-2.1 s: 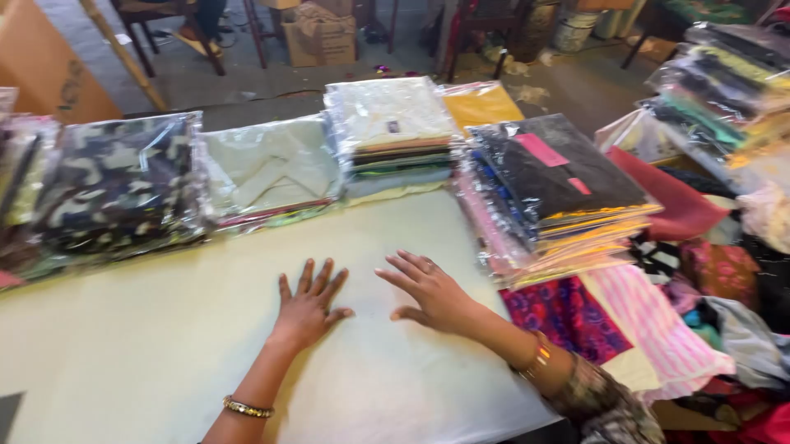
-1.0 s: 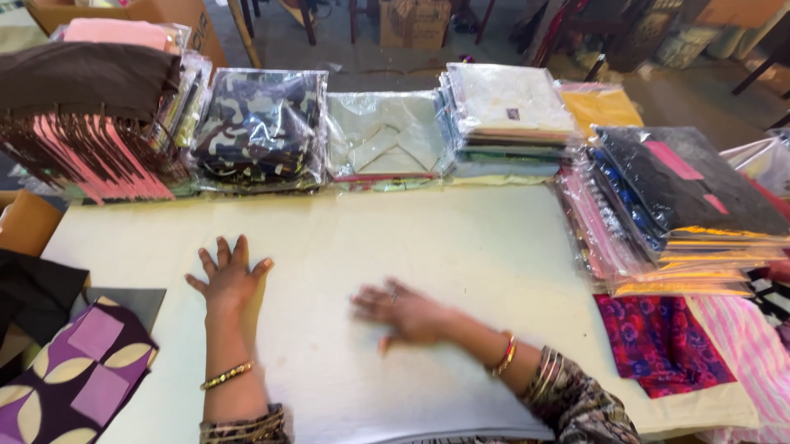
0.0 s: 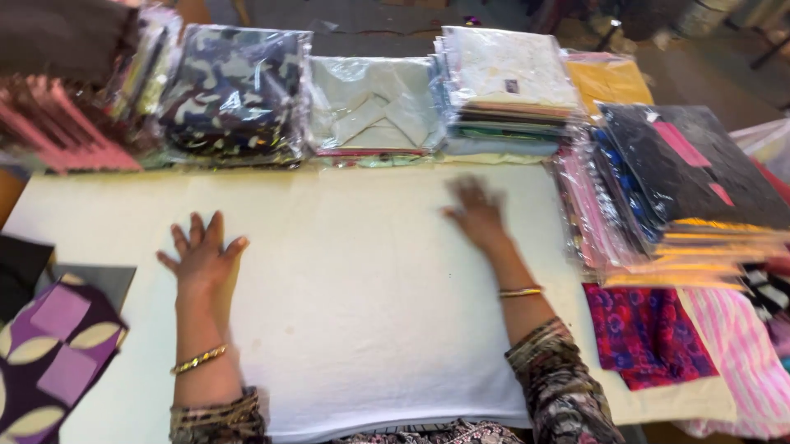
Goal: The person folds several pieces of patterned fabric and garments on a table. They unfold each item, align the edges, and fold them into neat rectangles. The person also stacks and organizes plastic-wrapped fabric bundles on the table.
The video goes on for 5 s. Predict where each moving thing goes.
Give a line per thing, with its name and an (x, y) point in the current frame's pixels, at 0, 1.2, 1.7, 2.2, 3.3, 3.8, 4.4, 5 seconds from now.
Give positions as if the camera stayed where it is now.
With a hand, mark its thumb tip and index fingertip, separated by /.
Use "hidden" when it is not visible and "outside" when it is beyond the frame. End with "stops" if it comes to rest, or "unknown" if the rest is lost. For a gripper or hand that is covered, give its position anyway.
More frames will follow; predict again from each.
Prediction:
blue, tan and navy striped scarf: hidden outside outside (13, 431) (380, 214) (386, 230) (416, 234) (421, 237)
left hand: (246, 241)/(217, 214) outside (69, 434)/(64, 439) (139, 347)/(119, 338) (333, 238)/(323, 220) (324, 260)/(323, 245) (426, 301)/(436, 288) (304, 252)/(303, 246)
right hand: (443, 213)/(451, 182) (478, 201)/(485, 179) (478, 201)/(483, 179) (480, 206)/(480, 183) (513, 200)/(505, 184) (486, 209)/(489, 206) (442, 284)/(417, 262) (560, 229)/(570, 223)

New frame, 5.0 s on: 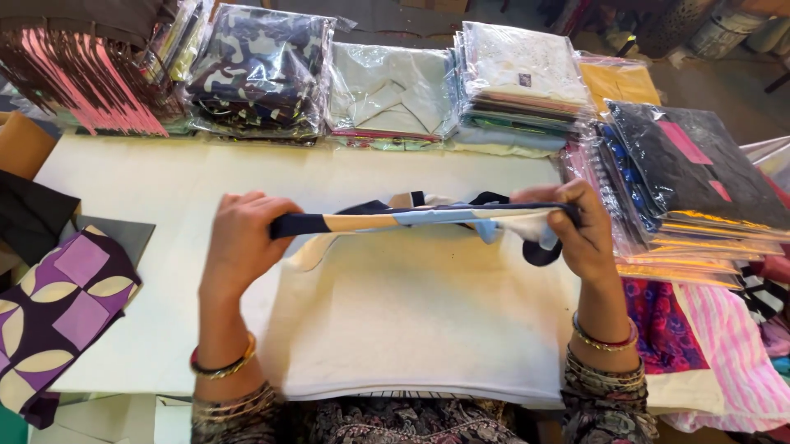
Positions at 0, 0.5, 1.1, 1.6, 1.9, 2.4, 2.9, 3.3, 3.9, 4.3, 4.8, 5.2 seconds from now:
blue, tan and navy striped scarf: (413, 218) (408, 265) (391, 217) (438, 115) (403, 193) (407, 252) (406, 242) (403, 238) (401, 247) (403, 290) (402, 287) (402, 277)
left hand: (299, 224)/(298, 218) (271, 297)/(269, 280) (283, 163)/(276, 153) (226, 48)/(232, 39) (252, 239)/(277, 227) (258, 324)/(282, 313) (287, 261)/(285, 248) (285, 300)/(283, 267) (256, 315)/(264, 302) (234, 359)/(240, 353) (269, 260)/(267, 253) (279, 241)/(279, 233)
right hand: (548, 216)/(558, 211) (558, 326)/(531, 290) (544, 172)/(535, 161) (689, 67)/(699, 56) (590, 271)/(570, 250) (549, 341)/(541, 326) (532, 263)/(531, 245) (530, 306)/(536, 270) (543, 332)/(541, 316) (592, 371)/(588, 358) (539, 260)/(542, 255) (529, 246)/(529, 229)

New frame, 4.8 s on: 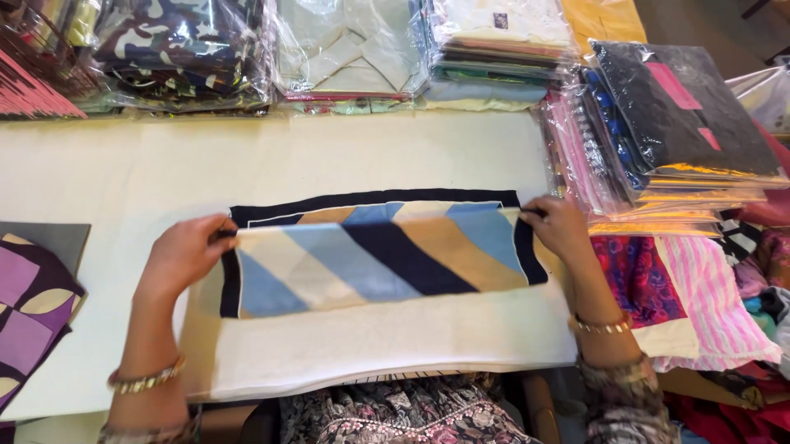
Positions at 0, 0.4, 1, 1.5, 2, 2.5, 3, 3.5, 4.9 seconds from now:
blue, tan and navy striped scarf: (383, 255) (383, 244) (386, 239) (386, 236) (377, 133) (379, 183) (381, 193) (374, 195) (347, 203)
left hand: (233, 241)/(230, 233) (244, 217)/(243, 209) (248, 206)/(236, 204) (245, 203)/(241, 185) (209, 151)/(203, 113) (246, 241)/(254, 233) (301, 206)/(297, 202) (419, 254)/(423, 218) (346, 178)/(357, 169)
right hand: (523, 215)/(526, 210) (512, 202)/(512, 184) (518, 194)/(521, 190) (511, 191)/(511, 179) (545, 127)/(543, 114) (519, 196)/(512, 191) (523, 190)/(518, 185) (502, 171)/(495, 164) (387, 223)/(370, 219)

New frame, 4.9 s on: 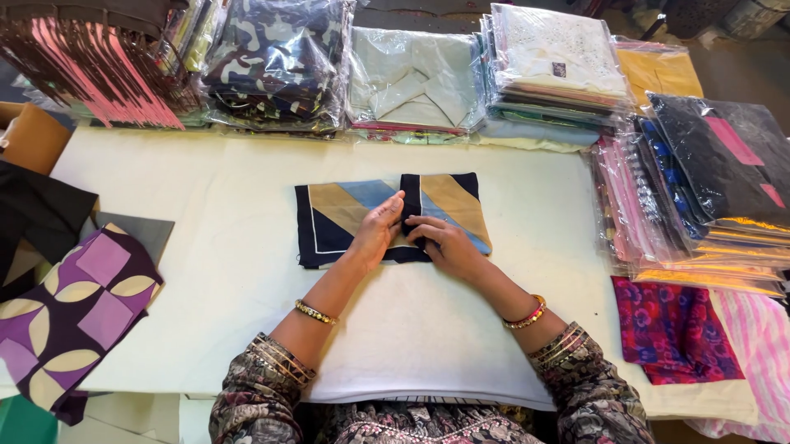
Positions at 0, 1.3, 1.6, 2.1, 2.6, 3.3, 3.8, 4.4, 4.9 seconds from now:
blue, tan and navy striped scarf: (393, 222) (449, 221) (456, 218) (451, 222) (447, 218) (446, 221) (466, 226) (730, 368) (645, 326)
left hand: (395, 199)/(403, 192) (457, 200)/(448, 150) (447, 194)/(440, 160) (454, 220)/(448, 186) (463, 236)/(454, 193) (463, 194)/(458, 170) (472, 189)/(475, 173) (612, 356)/(623, 346) (554, 277)/(567, 260)
right hand: (429, 245)/(414, 240) (462, 194)/(459, 184) (461, 198)/(472, 178) (473, 215)/(479, 181) (452, 222)/(458, 187) (466, 217)/(480, 199) (479, 241)/(490, 238) (698, 383)/(714, 368) (609, 286)/(617, 274)

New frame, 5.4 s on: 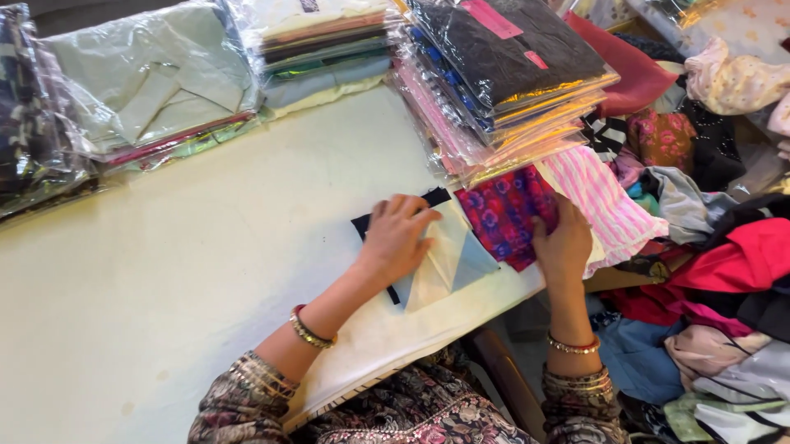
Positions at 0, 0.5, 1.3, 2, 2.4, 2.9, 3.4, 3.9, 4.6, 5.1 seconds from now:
blue, tan and navy striped scarf: (430, 253) (393, 236) (393, 236) (403, 246) (402, 253) (424, 254) hidden hidden hidden hidden
magenta and blue floral folded cloth: (509, 216) (515, 216) (458, 221) (432, 243) (432, 242) (448, 245) (530, 222) (533, 219) (242, 259) outside
left hand: (431, 243)/(437, 217) (485, 270)/(503, 252) (438, 258)/(426, 203) (404, 285)/(364, 234) (411, 278)/(389, 229) (423, 277)/(411, 225) (512, 253)/(501, 206) (511, 248)/(497, 196) (187, 320)/(162, 249) outside
right hand: (535, 219)/(555, 195) (551, 218)/(570, 193) (494, 229)/(504, 206) (457, 252)/(477, 215) (454, 254)/(466, 212) (476, 251)/(477, 212) (566, 231)/(579, 200) (564, 225)/(574, 197) (276, 275)/(248, 257) outside

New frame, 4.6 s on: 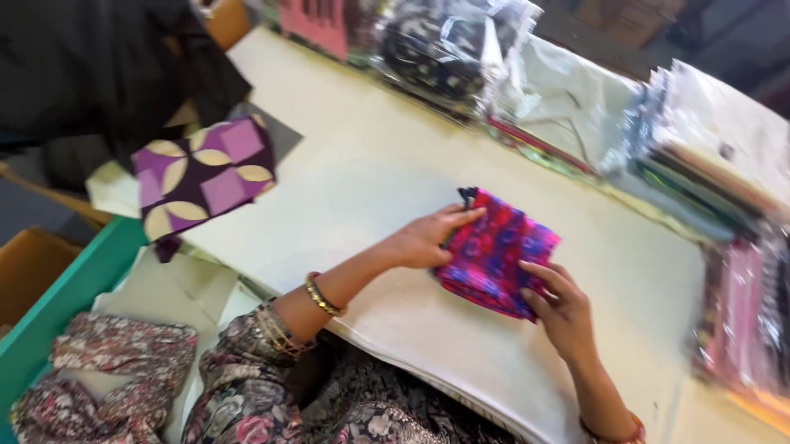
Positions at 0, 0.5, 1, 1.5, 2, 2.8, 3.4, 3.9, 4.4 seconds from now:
magenta and blue floral folded cloth: (497, 254) (318, 93) (284, 58) (284, 77) stops
purple and cream geometric scarf: (204, 179) (204, 179) (204, 179) (249, 144) (505, 207) (534, 251) (535, 225) (533, 228) (560, 229)
left hand: (446, 256)/(484, 206) (280, 96)/(298, 49) (241, 58)/(245, 30) (272, 102)/(261, 95) (535, 321)/(560, 300) (490, 194)/(476, 183) (460, 170)/(459, 162) (542, 234)/(561, 204) (489, 187)/(497, 175)
right hand: (524, 292)/(524, 263) (334, 136)/(331, 100) (304, 131)/(308, 89) (328, 171)/(325, 142) (626, 215)/(599, 198) (620, 248)/(627, 235) (666, 238)/(671, 241) (641, 251)/(661, 229) (708, 248)/(723, 248)

